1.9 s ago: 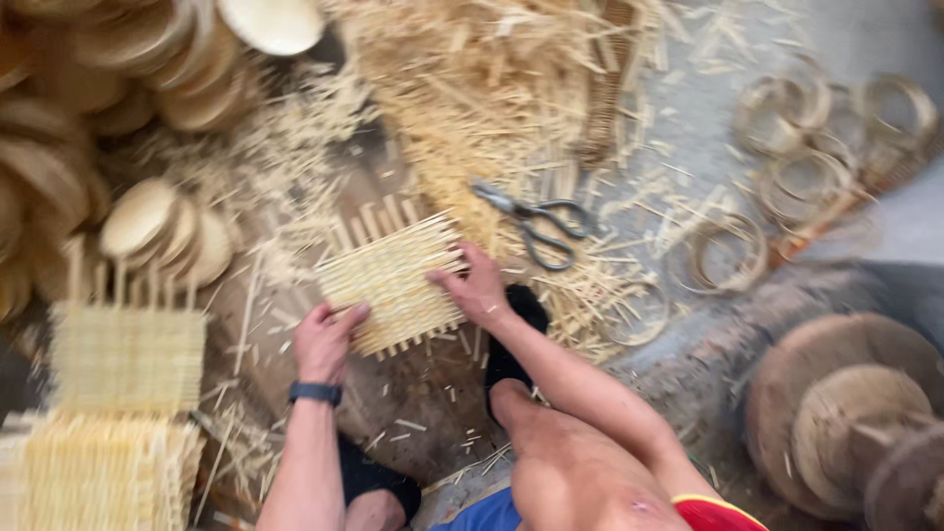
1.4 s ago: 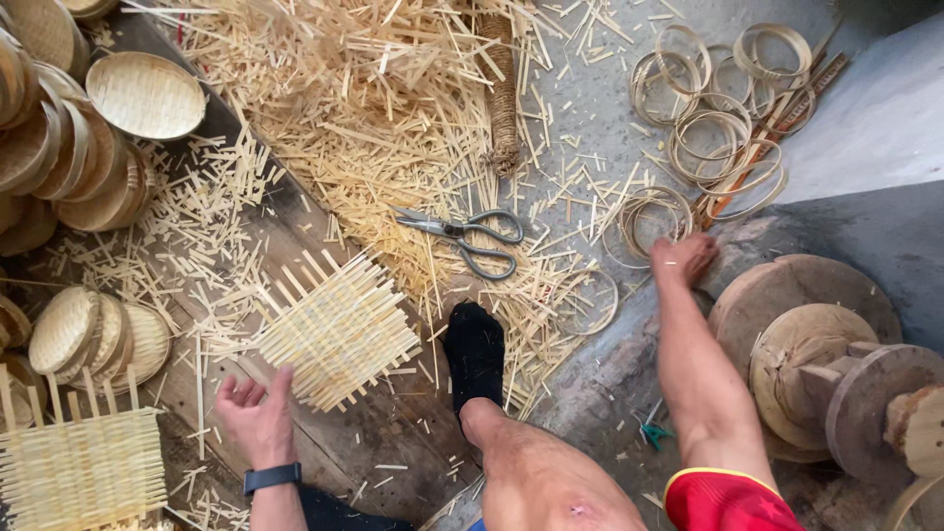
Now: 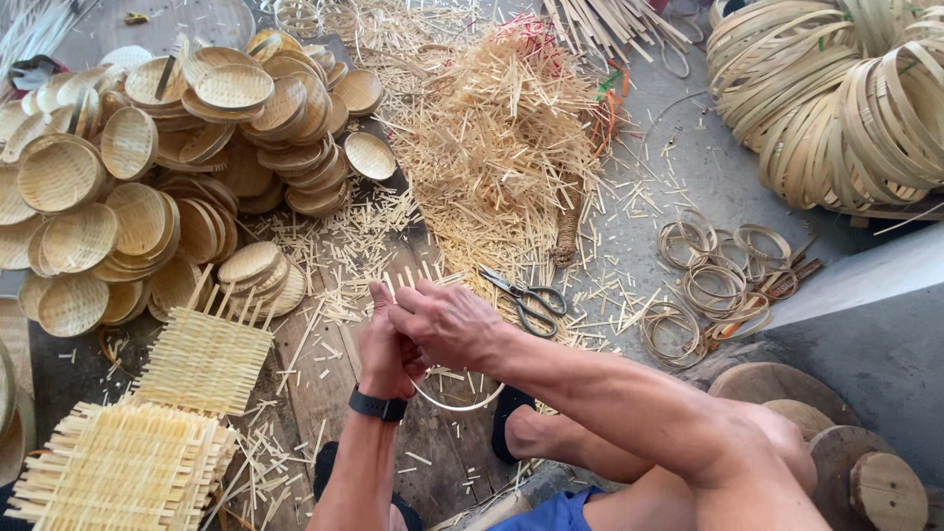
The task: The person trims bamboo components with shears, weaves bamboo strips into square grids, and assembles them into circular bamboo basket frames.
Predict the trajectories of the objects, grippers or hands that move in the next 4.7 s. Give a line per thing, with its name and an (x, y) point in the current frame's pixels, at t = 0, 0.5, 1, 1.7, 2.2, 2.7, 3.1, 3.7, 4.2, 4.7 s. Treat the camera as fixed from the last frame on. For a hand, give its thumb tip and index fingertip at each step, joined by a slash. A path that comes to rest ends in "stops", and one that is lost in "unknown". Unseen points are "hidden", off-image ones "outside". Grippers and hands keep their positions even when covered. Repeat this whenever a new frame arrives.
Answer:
woven bamboo mat: (420, 295) (420, 295) (420, 295) (420, 295) (420, 295) (420, 295) (420, 295) (420, 295) (454, 313) (441, 308)
bamboo ring: (454, 369) (415, 304) (427, 339) (429, 339) (437, 328) (432, 327) (435, 323) (442, 322) stops
left hand: (368, 286)/(397, 330) (358, 291)/(369, 301) (390, 306)/(396, 323) (393, 331)/(392, 331) (404, 331)/(400, 327) (403, 329)/(397, 327) (405, 326)/(397, 323) (412, 321)/(407, 320) (443, 290)/(445, 286) (438, 287)/(439, 291)
right hand: (415, 332)/(405, 313) (457, 263)/(442, 287) (440, 287)/(453, 314) (451, 315)/(457, 314) (462, 311)/(464, 304) (460, 312)/(465, 308) (460, 309)/(464, 304) (467, 306)/(471, 303) (449, 350)/(452, 366) (470, 294)/(477, 297)

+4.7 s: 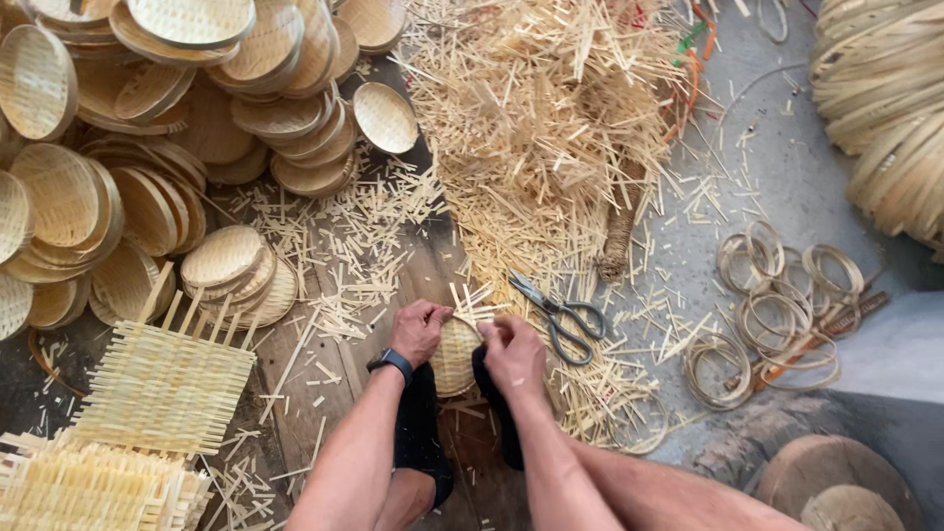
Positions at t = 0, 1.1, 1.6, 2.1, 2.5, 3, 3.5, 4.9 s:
woven bamboo mat: (454, 354) (442, 364) (435, 364) (447, 363) (443, 380) (448, 336) (451, 340) (450, 344)
bamboo ring: (454, 355) (440, 361) (436, 367) (456, 378) (460, 385) (454, 336) (463, 341) (464, 347)
metal shears: (556, 316) (556, 316) (556, 316) (556, 316) (537, 328) (572, 368) (532, 351) (531, 334)
round wooden mold with square handle: hidden hidden hidden (456, 371) (462, 382) (456, 334) (464, 340) (465, 347)
left hand: (445, 308)/(444, 310) (410, 327)/(406, 338) (419, 347)/(410, 338) (471, 413)/(486, 395) (455, 407)/(475, 367) (465, 353)/(454, 317) (484, 356)/(464, 326) (474, 368)/(476, 332)
right hand: (486, 327)/(493, 329) (416, 312)/(434, 319) (446, 304)/(467, 284) (606, 350)/(613, 345) (563, 363)/(568, 337) (565, 389)/(585, 380) (547, 359)/(560, 353) (543, 335)/(560, 323)

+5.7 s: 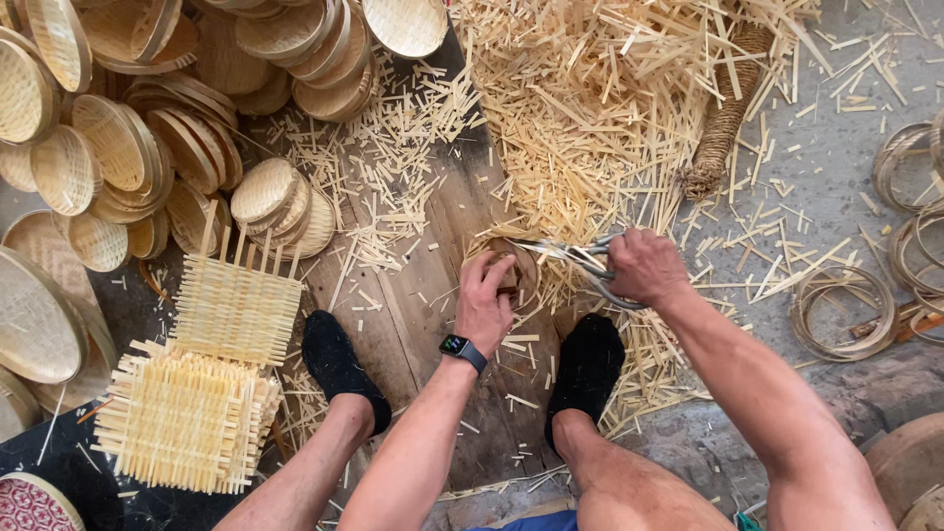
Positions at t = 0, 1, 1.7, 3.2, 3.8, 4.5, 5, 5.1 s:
woven bamboo mat: (496, 263) (494, 270) (494, 277) (507, 286) (501, 281) (512, 294) stops
bamboo ring: (500, 270) (496, 274) (497, 281) (508, 288) (503, 284) (514, 294) stops
metal shears: (581, 258) (582, 262) (562, 262) (625, 234) (572, 274) (637, 242) stops
round wooden mold with square handle: (501, 271) (497, 276) (498, 281) (509, 291) (506, 285) (515, 296) stops
left hand: (507, 296)/(509, 257) (515, 298)/(503, 266) (504, 302)/(524, 287) (527, 305)/(495, 274) (512, 301)/(515, 267) (491, 279)/(483, 265) stops
right hand: (603, 263)/(628, 257) (605, 267)/(626, 260) (590, 273)/(610, 259) (641, 278)/(661, 248) (585, 288)/(614, 270) (541, 280)/(545, 271) (539, 272)/(543, 276) (538, 271)/(542, 274)

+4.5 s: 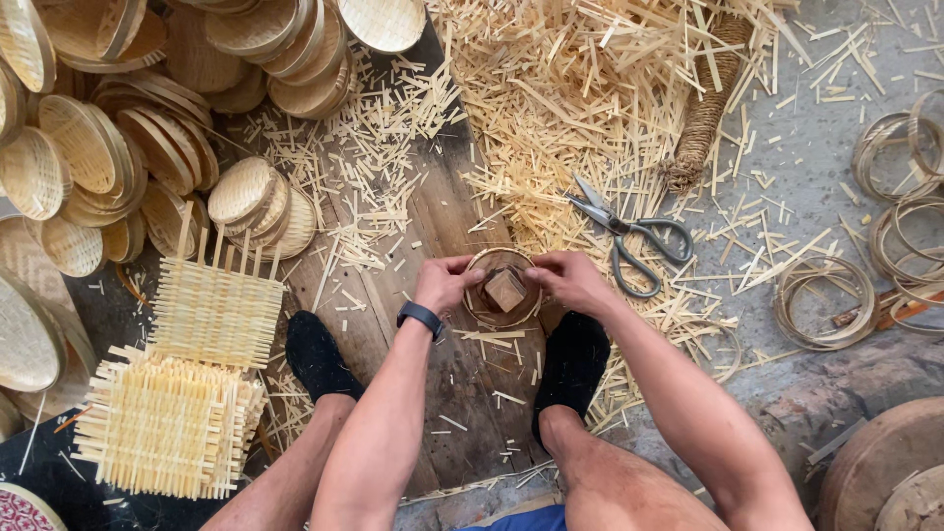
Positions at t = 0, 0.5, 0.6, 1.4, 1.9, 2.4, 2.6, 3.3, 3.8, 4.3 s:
woven bamboo mat: (503, 288) (504, 285) (505, 285) (495, 290) (491, 297) (491, 270) (480, 254) (269, 207) (222, 188) (222, 188)
bamboo ring: (503, 288) (504, 286) (504, 285) (495, 292) (490, 299) (490, 274) (480, 265) (251, 216) hidden hidden
round wooden mold with square handle: (504, 289) (504, 285) (504, 285) (493, 289) (492, 315) (494, 294) (492, 280) (517, 290) (462, 295) (455, 284)
woven bamboo mat: (218, 311) (218, 311) (218, 311) (218, 311) (218, 311) (218, 311) (218, 311) (218, 311) (218, 311) (229, 293)
left hand: (480, 273)/(472, 259) (479, 270)/(471, 259) (479, 270)/(470, 259) (476, 309)/(483, 305) (491, 312)/(490, 286) (476, 285)/(476, 267) (446, 258)/(468, 256) (191, 239)/(223, 215) (436, 290)/(440, 286) (200, 290)/(110, 271)
right hand: (529, 273)/(534, 264) (528, 265)/(532, 268) (527, 264)/(531, 267) (521, 296)/(530, 301) (512, 302)/(502, 286) (509, 292)/(518, 251) (472, 307)/(509, 268) (528, 280)/(518, 299) (490, 288)/(470, 299) (489, 299)/(488, 308)

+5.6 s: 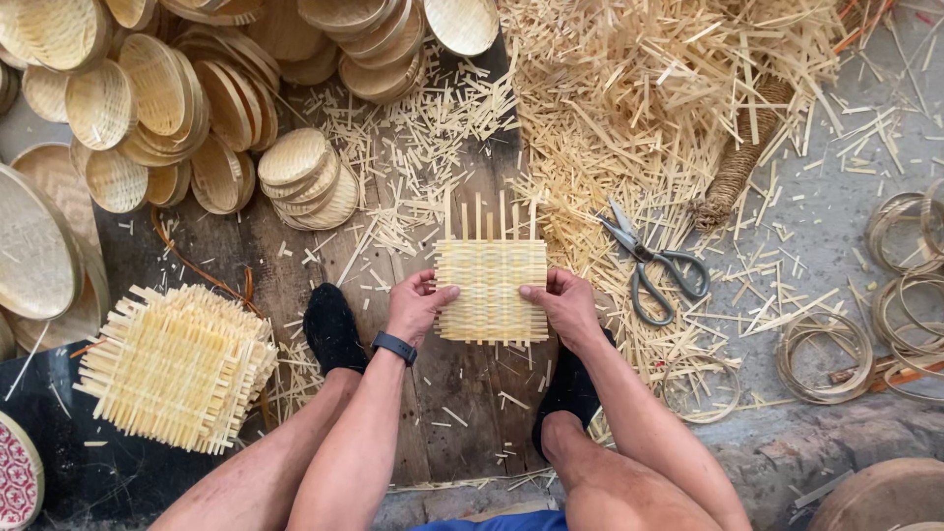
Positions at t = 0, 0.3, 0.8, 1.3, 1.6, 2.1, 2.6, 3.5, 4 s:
left hand: (456, 291)/(445, 274) (454, 291)/(442, 272) (480, 270)/(483, 229) (491, 299)/(464, 238) (491, 297)/(470, 248) (488, 296)/(475, 258) (487, 294)/(476, 254) (501, 293)/(525, 236) (503, 293)/(519, 232)
right hand: (523, 289)/(527, 281) (524, 287)/(526, 275) (510, 310)/(526, 245) (516, 313)/(516, 248) (516, 309)/(505, 256) (513, 305)/(499, 249) (515, 301)/(499, 241) (537, 282)/(556, 254) (526, 297)/(547, 276)

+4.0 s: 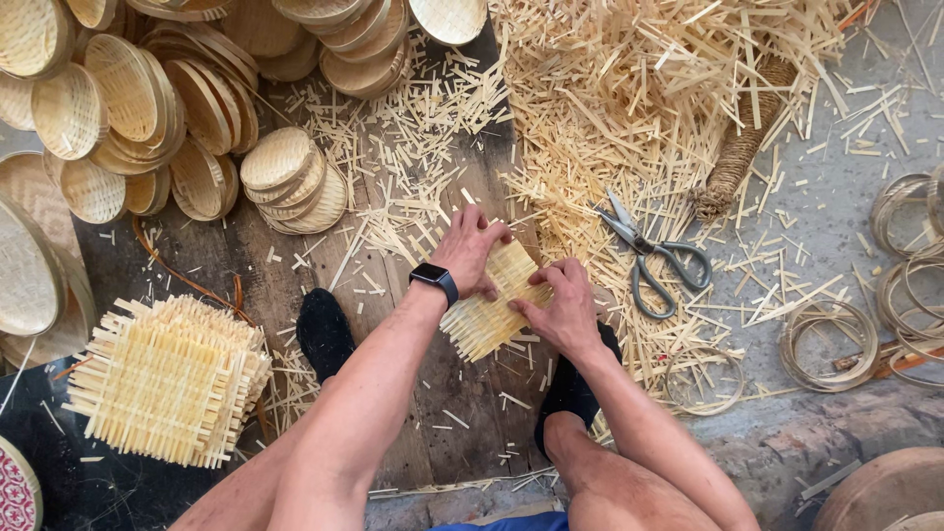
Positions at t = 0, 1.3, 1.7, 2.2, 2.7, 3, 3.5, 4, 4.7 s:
woven bamboo mat: (491, 295) (471, 284) (469, 281) (487, 292) stops
bamboo ring: hidden hidden hidden (853, 363) (826, 361) (709, 344) outside (478, 503) (436, 385)
left hand: (491, 301)/(506, 238) (439, 289)/(429, 274) (435, 288)/(422, 271) (404, 277)/(372, 257) (382, 264)/(347, 246) (550, 331)/(547, 297) (425, 357)/(467, 432) (410, 311)/(448, 378) (418, 286)/(404, 318)
right hand: (514, 305)/(535, 283) (508, 287)/(517, 283) (506, 285)/(516, 282) (776, 327)/(808, 328) (792, 370)/(795, 363) (715, 350)/(710, 334) (472, 442)/(475, 424) (454, 375)/(453, 373) (482, 288)/(510, 329)

